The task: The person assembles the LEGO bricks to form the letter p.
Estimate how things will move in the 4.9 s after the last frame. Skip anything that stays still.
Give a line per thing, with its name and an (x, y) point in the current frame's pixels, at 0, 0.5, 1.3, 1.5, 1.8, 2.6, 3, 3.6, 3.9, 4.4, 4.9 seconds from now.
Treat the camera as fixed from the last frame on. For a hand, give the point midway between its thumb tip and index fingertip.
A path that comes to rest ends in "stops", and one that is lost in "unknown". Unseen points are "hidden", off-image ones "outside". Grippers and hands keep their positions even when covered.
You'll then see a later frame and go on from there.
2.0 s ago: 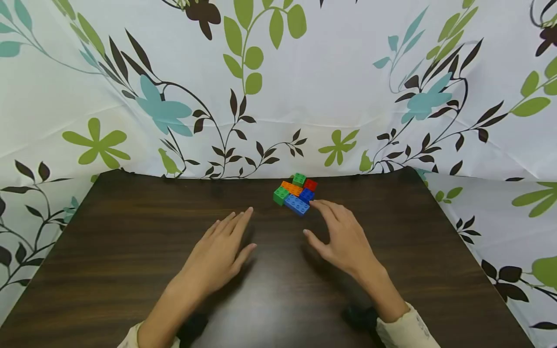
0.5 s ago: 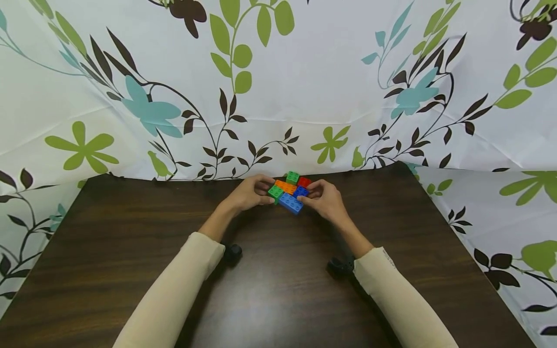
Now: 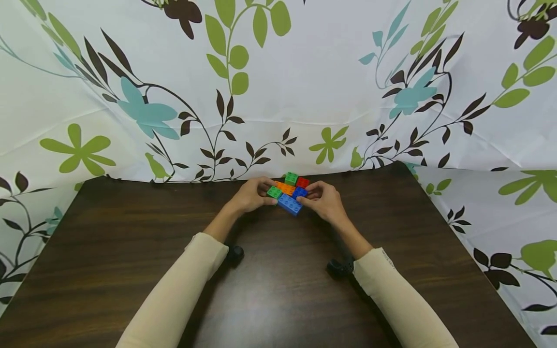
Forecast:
green square brick: (273, 193) (273, 196) (268, 204) (268, 207) (266, 211) (264, 221) (263, 220) (264, 223) stops
dark blue square brick: (299, 193) (300, 194) (302, 191) (300, 191) (299, 191) (284, 197) (275, 201) (267, 207) (265, 210) stops
left hand: (274, 194) (270, 197) (266, 208) (264, 212) (262, 215) (260, 226) stops
right hand: (301, 195) (302, 195) (305, 190) (303, 190) (302, 190) (286, 195) (277, 199) (270, 206) (268, 208) (266, 211) (264, 213)

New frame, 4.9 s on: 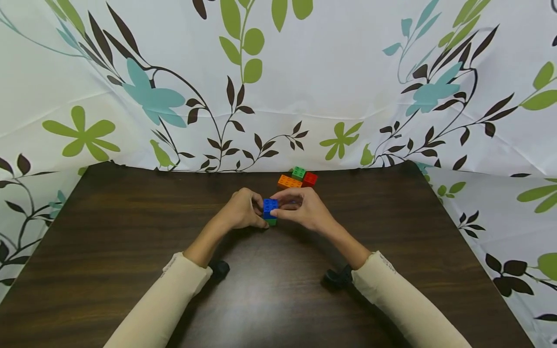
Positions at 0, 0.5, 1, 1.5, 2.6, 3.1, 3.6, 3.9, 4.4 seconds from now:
left hand: (263, 223) (262, 224) (264, 221) (264, 222) (272, 210) stops
right hand: (270, 208) (269, 208) (269, 208) (275, 203) (303, 190) (304, 195) (303, 198) (303, 201) (302, 203)

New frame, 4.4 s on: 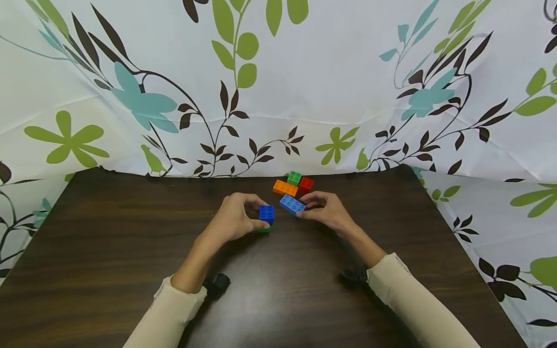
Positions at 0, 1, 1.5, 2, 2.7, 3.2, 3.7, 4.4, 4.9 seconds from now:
light blue long brick: (292, 205) (291, 206) (292, 203) (291, 203) (288, 199) (282, 201) (276, 205) stops
right hand: (298, 208) (296, 210) (297, 206) (297, 205) (296, 199) (290, 201) (284, 205) (279, 209) (278, 210)

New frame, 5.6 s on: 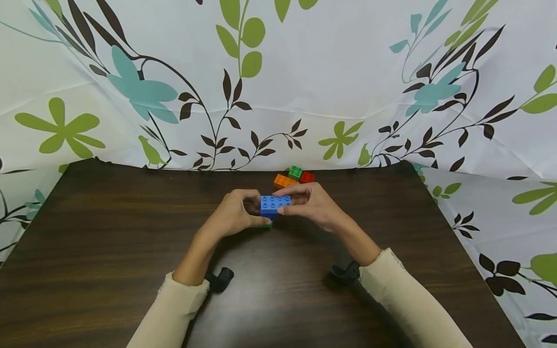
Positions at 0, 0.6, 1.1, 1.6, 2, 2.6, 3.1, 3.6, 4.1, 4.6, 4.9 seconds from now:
left hand: (264, 220) (263, 220) (265, 218) (267, 210) (273, 210) (274, 207) (273, 208) stops
right hand: (275, 205) (294, 188) (305, 184) (313, 181) (311, 180) (308, 179) (309, 180) (310, 181) (309, 179) (305, 175) (303, 174)

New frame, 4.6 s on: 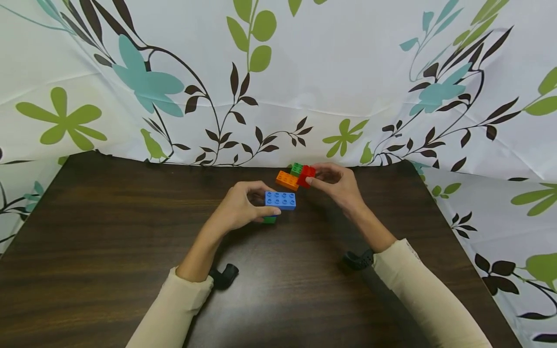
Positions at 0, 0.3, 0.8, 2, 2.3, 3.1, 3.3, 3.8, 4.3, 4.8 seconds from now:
red square brick: (306, 175) (304, 173) (296, 173) (277, 180) (276, 182) (275, 188) stops
right hand: (309, 172) (306, 171) (299, 170) (279, 176) (278, 180) (278, 187) (278, 188) (277, 190) stops

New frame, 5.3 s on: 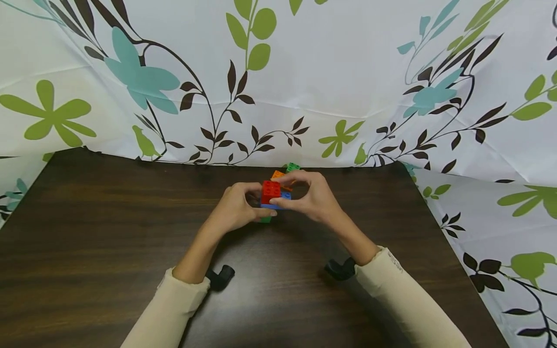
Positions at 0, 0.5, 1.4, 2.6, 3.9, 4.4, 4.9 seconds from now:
left hand: (271, 208) (268, 207) (267, 207) (268, 189) stops
right hand: (271, 193) (267, 193) (283, 179) (297, 171) (295, 169) (297, 168) (300, 166)

